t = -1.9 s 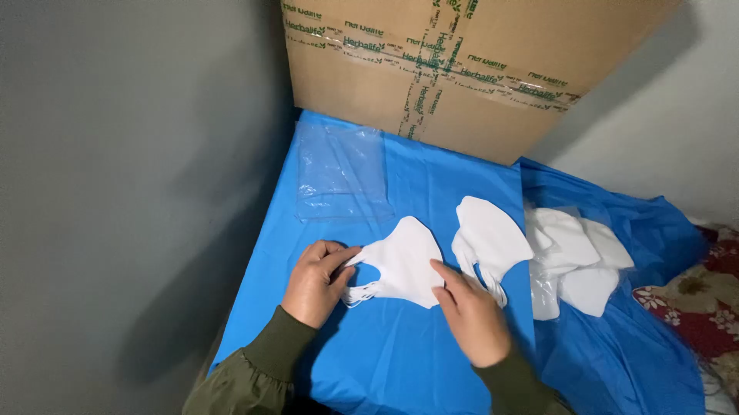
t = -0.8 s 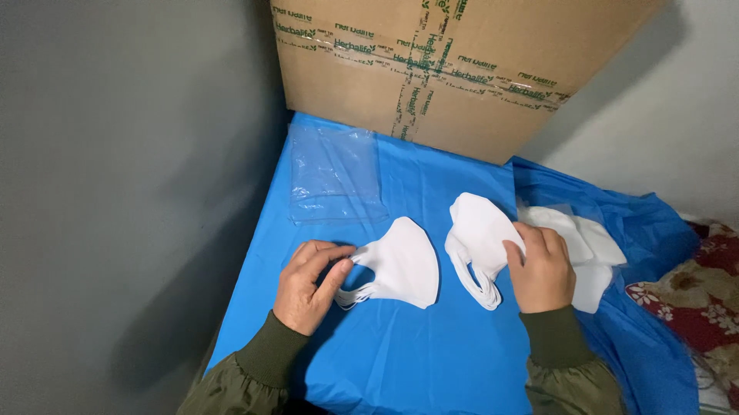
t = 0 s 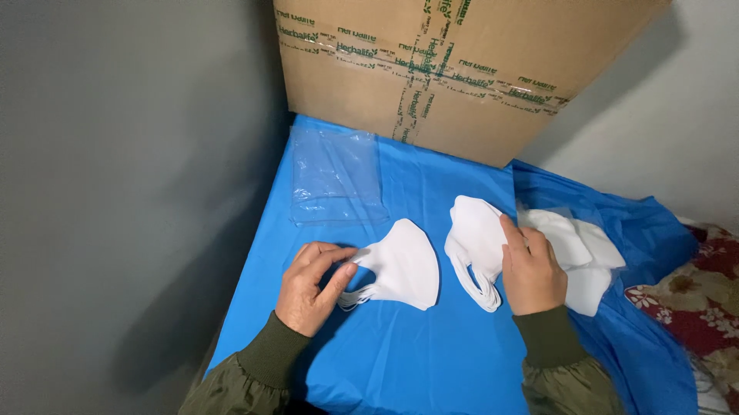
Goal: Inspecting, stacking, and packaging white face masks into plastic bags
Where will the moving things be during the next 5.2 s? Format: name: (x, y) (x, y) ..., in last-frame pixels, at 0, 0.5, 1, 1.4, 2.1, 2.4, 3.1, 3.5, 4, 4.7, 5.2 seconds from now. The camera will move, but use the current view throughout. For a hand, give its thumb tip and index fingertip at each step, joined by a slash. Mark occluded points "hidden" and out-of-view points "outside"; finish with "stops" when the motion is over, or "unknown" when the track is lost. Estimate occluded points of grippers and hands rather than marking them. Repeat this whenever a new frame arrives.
white face mask: (480, 234) (473, 241) (412, 255) (402, 263) (404, 264) (404, 264) (404, 264) hidden hidden hidden hidden
white face mask: hidden hidden (483, 234) (483, 234) (483, 234) (483, 234) (482, 238) (413, 270) (404, 259) stops
left hand: (353, 263)/(355, 253) (358, 276)/(361, 248) (346, 261)/(354, 243) (350, 273)/(355, 247) (356, 273)/(349, 241) (357, 264)/(350, 241) (357, 266)/(354, 246) (372, 303)/(363, 238) (351, 264)/(355, 245) (344, 268)/(356, 252) (357, 269)/(349, 240)
right hand: (508, 244)/(505, 219) (512, 255)/(516, 242) (450, 276)/(455, 241) (436, 280)/(433, 253) (479, 267)/(481, 240) (494, 252)/(517, 217) (506, 252)/(515, 239) (461, 291)/(446, 269) (439, 281)/(441, 248) (433, 286)/(427, 260) (499, 251)/(521, 221)

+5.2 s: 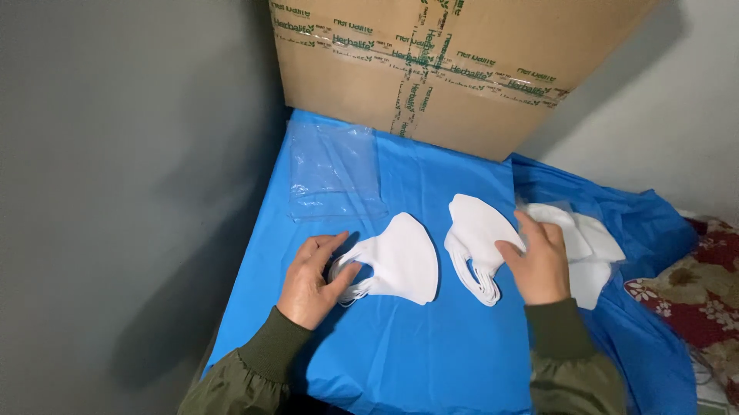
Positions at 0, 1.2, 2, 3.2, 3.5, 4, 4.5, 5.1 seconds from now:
white face mask: (482, 231) (423, 262) (403, 256) (401, 258) (401, 258) (401, 258) hidden hidden
white face mask: hidden (483, 228) (483, 228) (483, 228) (480, 230) (468, 234) (409, 248) (400, 256)
left hand: (355, 263)/(347, 235) (373, 295)/(369, 238) (352, 267)/(355, 241) (351, 264)/(348, 239) (351, 262)/(350, 240) (364, 269)/(362, 238) (342, 251)/(349, 229) (347, 263)/(356, 241)
right hand: (498, 244)/(520, 214) (469, 278)/(463, 248) (434, 274)/(435, 247) (488, 247)/(514, 210) (490, 249)/(509, 214) (503, 253)/(498, 232) (441, 277)/(451, 234) (429, 281)/(431, 247)

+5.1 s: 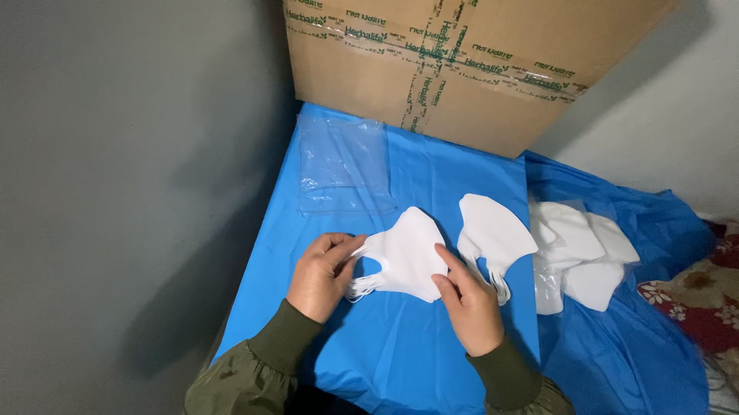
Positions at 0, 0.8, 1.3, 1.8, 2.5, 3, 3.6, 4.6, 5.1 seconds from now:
white face mask: (498, 231) (498, 231) (498, 231) (491, 227) (417, 246) (408, 253) stops
left hand: (354, 260)/(364, 238) (357, 262)/(358, 235) (365, 253)/(355, 232) (366, 255)/(356, 231) (365, 265)/(358, 219) (355, 253)/(359, 233) (348, 258)/(363, 241) (362, 255)/(357, 232) (365, 257)/(364, 232)
right hand: (437, 280)/(440, 246) (460, 277)/(464, 246) (502, 241)/(529, 210) (502, 246)/(526, 227) (442, 269)/(458, 225) (435, 275)/(442, 244) (434, 279)/(434, 253) (504, 246)/(523, 212) (527, 242)/(526, 226)

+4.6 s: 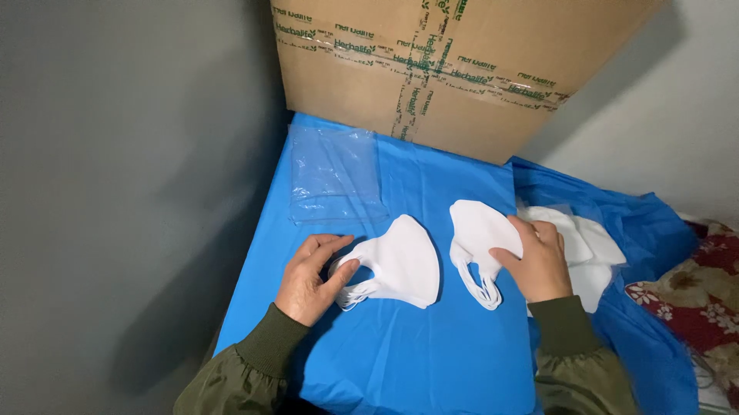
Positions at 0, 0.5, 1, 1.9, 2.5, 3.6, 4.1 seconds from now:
white face mask: (484, 234) (483, 231) (411, 252) (401, 260) (403, 261) hidden hidden
white face mask: hidden hidden (484, 236) (484, 236) (484, 236) (448, 249) (409, 252)
left hand: (356, 262)/(350, 239) (358, 264)/(357, 239) (338, 252)/(347, 232) (340, 267)/(356, 249) (353, 265)/(350, 240) (356, 285)/(362, 234) (346, 257)/(352, 236)
right hand: (495, 250)/(512, 217) (516, 245)/(514, 230) (443, 271)/(453, 230) (430, 280)/(426, 255) (494, 248)/(511, 220) (488, 271)/(481, 245) (445, 272)/(453, 235)

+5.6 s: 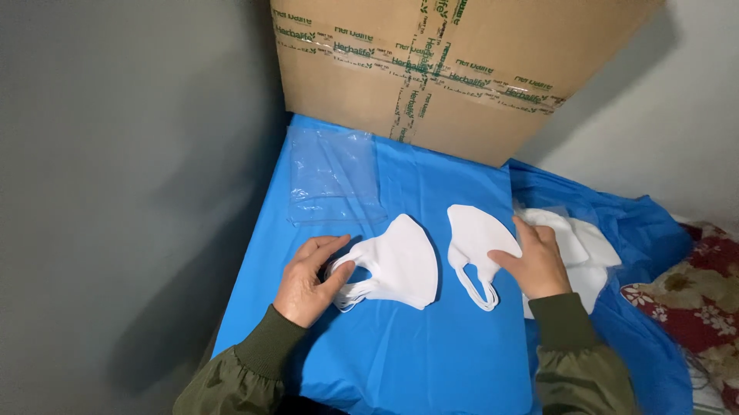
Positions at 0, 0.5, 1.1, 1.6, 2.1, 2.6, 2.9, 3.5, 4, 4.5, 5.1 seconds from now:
white face mask: (480, 239) (479, 238) (479, 239) (420, 256) (404, 256) (398, 260) (398, 260) (399, 261) (399, 261) (399, 261) hidden
white face mask: hidden hidden hidden (482, 237) (482, 237) (482, 237) (482, 237) (482, 237) (478, 237) (479, 235) (407, 255)
left hand: (351, 263)/(349, 238) (350, 262)/(352, 242) (351, 261)/(353, 242) (367, 303)/(360, 232) (348, 259)/(352, 240) (337, 268)/(359, 240) (344, 268)/(362, 249) (352, 268)/(353, 234) (351, 266)/(354, 241) (356, 269)/(359, 241) (342, 255)/(348, 233)
right hand: (491, 253)/(518, 220) (490, 253)/(516, 217) (504, 251)/(510, 234) (453, 283)/(458, 239) (437, 274)/(443, 240) (428, 278)/(423, 252) (428, 281)/(421, 256) (493, 251)/(516, 217) (493, 252)/(509, 213) (514, 253)/(511, 235) (440, 278)/(447, 237)

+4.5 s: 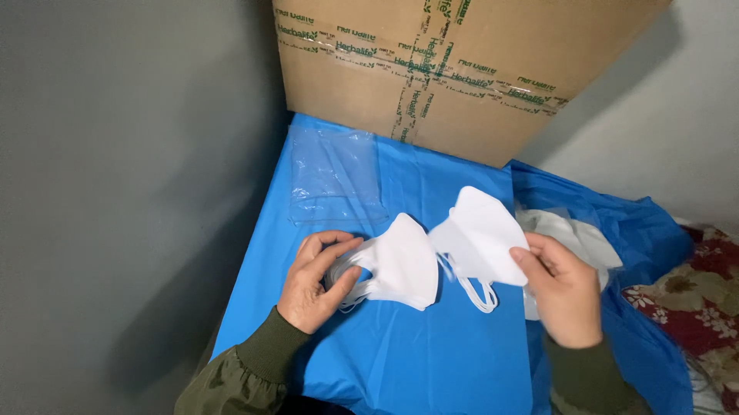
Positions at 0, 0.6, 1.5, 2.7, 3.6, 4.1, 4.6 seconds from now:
white face mask: (482, 237) (408, 256) (400, 262) (402, 263) hidden hidden hidden
white face mask: hidden (484, 240) (484, 240) (480, 238) (410, 263) (405, 259) (400, 261)
left hand: (357, 269)/(360, 241) (343, 255)/(350, 234) (330, 274)/(361, 251) (352, 263)/(354, 238) (370, 292)/(363, 236) (350, 261)/(354, 241) (333, 273)/(365, 243)
right hand: (516, 255)/(513, 236) (441, 279)/(449, 238) (427, 281)/(420, 257) (494, 255)/(511, 218) (446, 279)/(446, 245) (438, 271)/(444, 240) (426, 274)/(423, 251)

